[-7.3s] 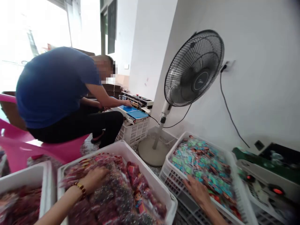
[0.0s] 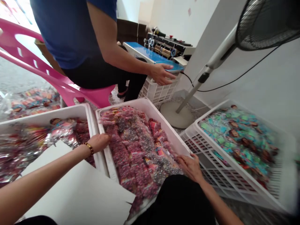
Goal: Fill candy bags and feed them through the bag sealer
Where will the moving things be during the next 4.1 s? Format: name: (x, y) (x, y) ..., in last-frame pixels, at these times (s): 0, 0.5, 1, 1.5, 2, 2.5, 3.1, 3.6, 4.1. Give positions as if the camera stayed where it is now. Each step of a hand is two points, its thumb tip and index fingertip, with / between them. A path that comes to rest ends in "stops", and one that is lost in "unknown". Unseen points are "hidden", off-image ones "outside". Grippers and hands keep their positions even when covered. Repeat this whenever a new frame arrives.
clear and pink printed candy bag: hidden hidden (157, 170) (158, 164) (155, 164) (157, 163) (157, 162) (155, 161) (157, 163)
left hand: (109, 140)/(108, 142) (109, 140)/(107, 142) (131, 151)/(130, 154) (154, 166)/(152, 168) (152, 168)/(150, 168) (153, 166)/(153, 166) (153, 164)/(153, 166) stops
right hand: (180, 156)/(175, 156) (180, 164)/(177, 163) (159, 164)/(161, 166) (161, 162)/(162, 165) (159, 163)/(160, 167) (161, 168)/(162, 168) (162, 164)/(162, 166) (157, 164)/(158, 163) (160, 169)/(162, 169)

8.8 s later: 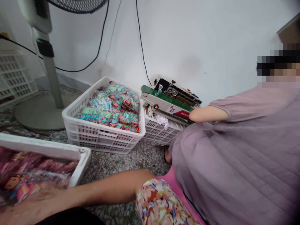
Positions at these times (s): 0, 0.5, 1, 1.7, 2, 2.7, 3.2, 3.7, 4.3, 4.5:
clear and pink printed candy bag: hidden hidden (17, 219) (19, 222) (26, 220) (29, 218) (30, 217) (31, 215) (26, 216) (26, 219)

